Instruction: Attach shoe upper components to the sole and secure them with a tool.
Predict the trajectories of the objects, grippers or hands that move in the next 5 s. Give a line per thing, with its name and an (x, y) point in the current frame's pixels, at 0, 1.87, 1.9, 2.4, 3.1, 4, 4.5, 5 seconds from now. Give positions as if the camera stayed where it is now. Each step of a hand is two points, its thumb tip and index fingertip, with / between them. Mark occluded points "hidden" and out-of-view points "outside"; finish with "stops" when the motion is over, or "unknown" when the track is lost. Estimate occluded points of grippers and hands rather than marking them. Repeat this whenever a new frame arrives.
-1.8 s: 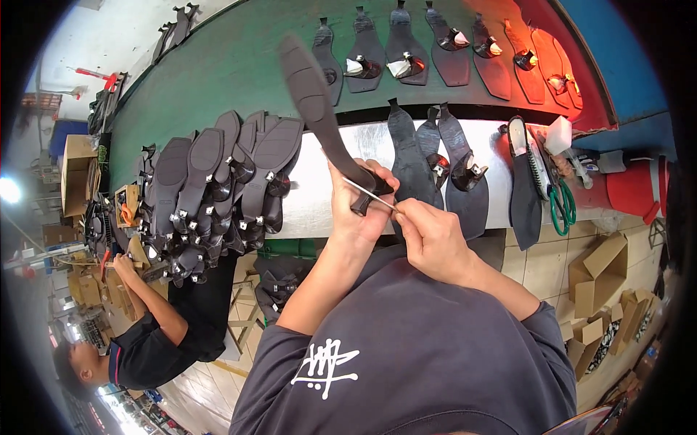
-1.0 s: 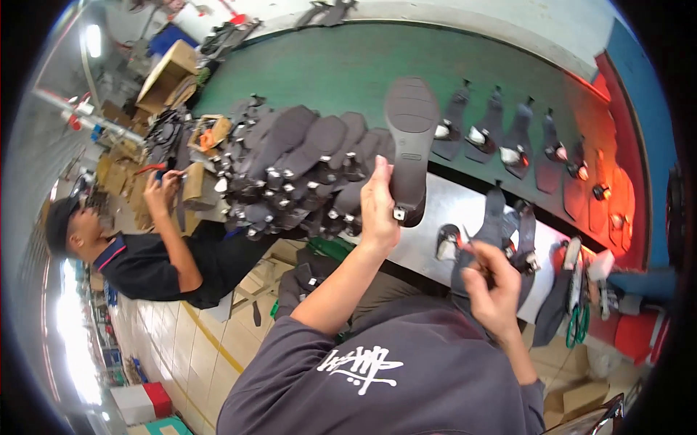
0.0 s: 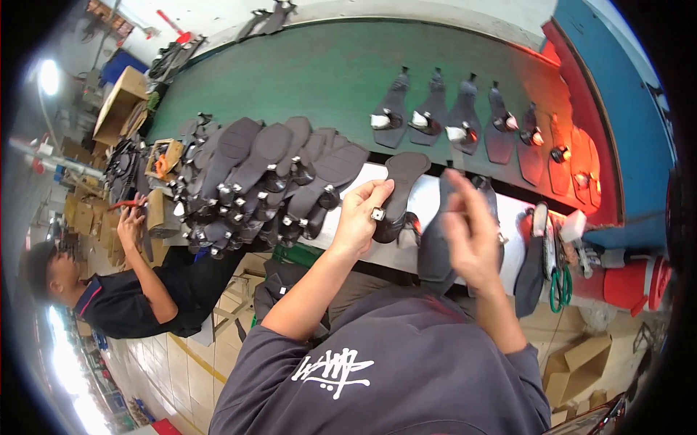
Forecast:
black square-toed sole: (392, 109) (498, 228) (494, 223) (470, 255) (460, 264) (459, 268) (451, 270) (459, 273)
glossy black heel: (386, 120) (434, 214) (435, 216) (434, 233) (437, 242) (437, 248) (439, 255) (442, 258)
left hand: (389, 182)/(396, 187) (427, 220)/(435, 204) (425, 220)/(435, 204) (418, 235)/(429, 217) (422, 251)/(431, 229) (417, 261)/(431, 233) (412, 262)/(438, 241) (430, 242)/(440, 235)
right hand: (444, 216)/(452, 177) (490, 244)/(512, 229) (486, 248)/(509, 233) (462, 276)/(476, 232) (456, 282)/(464, 247) (458, 278)/(460, 245) (452, 278)/(458, 247) (453, 273)/(456, 257)

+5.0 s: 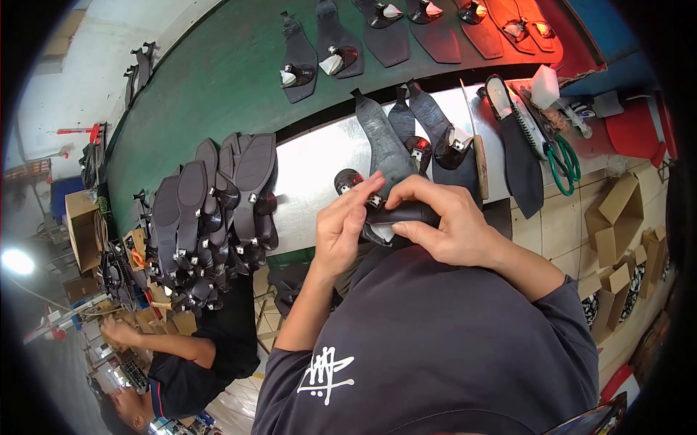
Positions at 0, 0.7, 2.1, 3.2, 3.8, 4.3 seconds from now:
black square-toed sole: (416, 214) (400, 210) (422, 210) (420, 211) (441, 208) (432, 212)
left hand: (362, 201)/(375, 181) (334, 188)/(373, 179) (357, 198)/(372, 187) (362, 194)/(378, 188) (381, 201)/(385, 196) (376, 204)/(377, 201)
right hand: (403, 223)/(397, 203) (403, 231)/(382, 217) (404, 214)/(407, 191) (400, 204)/(407, 199) (402, 209)/(413, 205) (403, 210)/(403, 199)

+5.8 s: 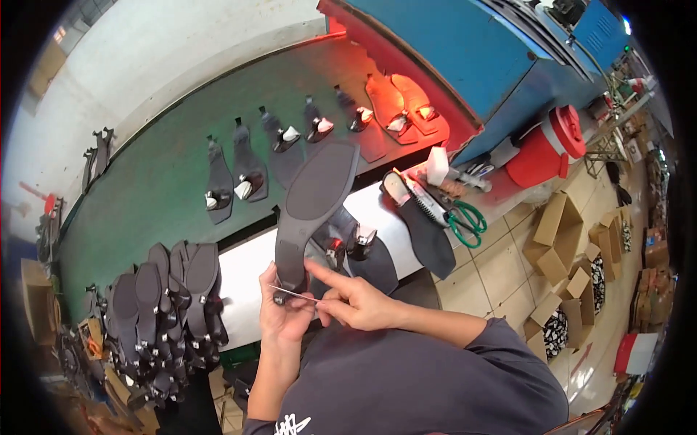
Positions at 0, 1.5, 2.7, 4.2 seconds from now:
wooden-handled metal awl: (313, 300) (298, 330) (372, 190) hidden
black square-toed sole: (308, 209) (326, 218) (126, 312) (126, 312)
black square-toed sole: (220, 182) (220, 182) (220, 182) (368, 235)
glossy black heel: (218, 199) (218, 199) (218, 199) (274, 276)
left hand: (269, 264)/(285, 263) (234, 258)/(268, 269) (97, 363)/(91, 368) (262, 282)/(264, 263)
right hand: (325, 306)/(305, 261) (313, 331)/(310, 328) (391, 202)/(385, 193) (330, 286)/(343, 246)

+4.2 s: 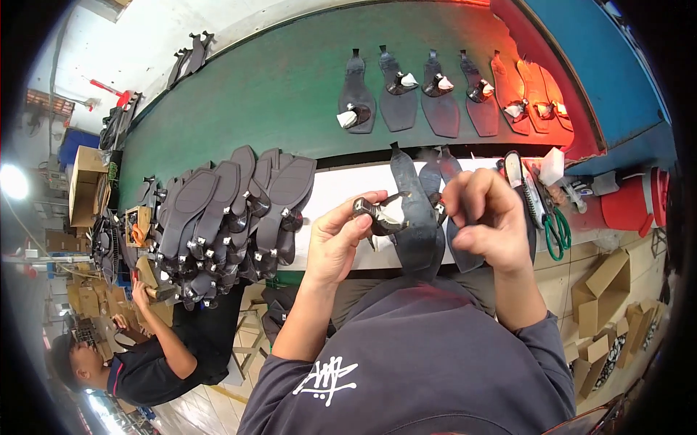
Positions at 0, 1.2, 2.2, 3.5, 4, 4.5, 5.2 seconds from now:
black square-toed sole: (463, 207) (421, 251) (446, 256) (435, 254) (437, 253) (431, 256) (441, 258)
glossy black heel: (378, 214) (381, 244) (391, 257) (394, 243) (396, 240) (389, 247) (394, 256)
left hand: (366, 217)/(374, 198) (381, 257)/(378, 229) (379, 266)/(394, 243) (390, 246)/(398, 219) (395, 239)/(402, 217) (386, 228)/(401, 206) (400, 241)/(410, 237)
right hand: (453, 243)/(475, 209) (428, 268)/(423, 238) (421, 268)/(415, 244) (421, 273)/(420, 256) (421, 263)/(423, 252) (423, 264)/(425, 248) (425, 250)/(436, 248)

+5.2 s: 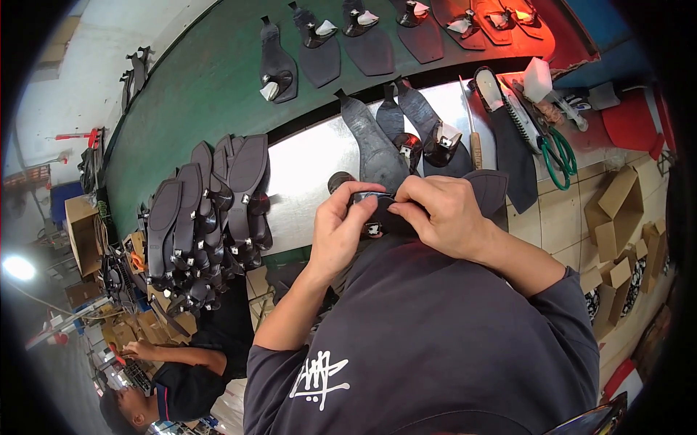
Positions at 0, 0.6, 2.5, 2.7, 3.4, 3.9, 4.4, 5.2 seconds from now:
wooden-handled metal awl: (474, 133) (474, 133) (373, 201) (378, 195) (358, 231) (363, 187) (361, 202) (374, 160)
black square-toed sole: (430, 203) (429, 229) (383, 110) (406, 115) (389, 114) (302, 128) (322, 143) (361, 139)
glossy black heel: (371, 214) (369, 228) (346, 189) (345, 193) (329, 189) (340, 190) (334, 192) (356, 206)
left hand: (367, 200)/(380, 191) (368, 224)/(372, 210) (293, 160)/(349, 162) (288, 168)/(351, 171) (270, 167)/(323, 167) (272, 161)/(332, 152) (276, 149)/(335, 155) (318, 153)/(353, 153)
right hand: (397, 206)/(409, 200) (404, 230)/(406, 218) (387, 209)/(377, 161) (384, 201)/(367, 172) (377, 237)/(378, 235) (380, 195)/(386, 193) (376, 213)/(385, 211) (385, 172)/(386, 163)

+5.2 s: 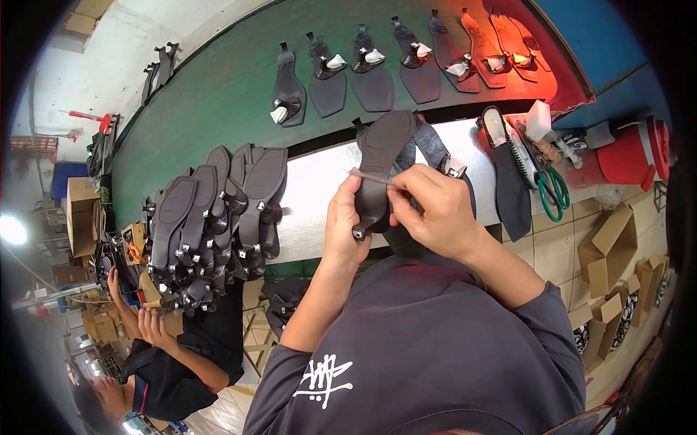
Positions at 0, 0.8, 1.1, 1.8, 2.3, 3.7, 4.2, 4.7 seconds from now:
wooden-handled metal awl: (390, 184) (390, 189) (386, 197) (418, 189) (402, 182) (398, 181) (412, 175) (407, 182)
black square-toed sole: (379, 165) (366, 166) (369, 167) (358, 157) (367, 163) (374, 167) (381, 169) (382, 170)
glossy black heel: (368, 225) (354, 228) (360, 229) (345, 227) (357, 230) (360, 230) (361, 234) (360, 236)
left hand: (339, 173)/(370, 177) (336, 180)/(366, 184) (340, 180)/(364, 187) (326, 182)/(353, 177) (337, 186)/(364, 178) (343, 186)/(370, 176) (348, 189)/(373, 183) (348, 190)/(375, 183)
right hand: (398, 196)/(400, 188) (384, 201)/(383, 190) (389, 205)/(396, 200) (411, 191)/(405, 184) (384, 205)/(381, 204) (388, 201)/(387, 200) (399, 196)/(403, 201) (385, 207)/(386, 210)

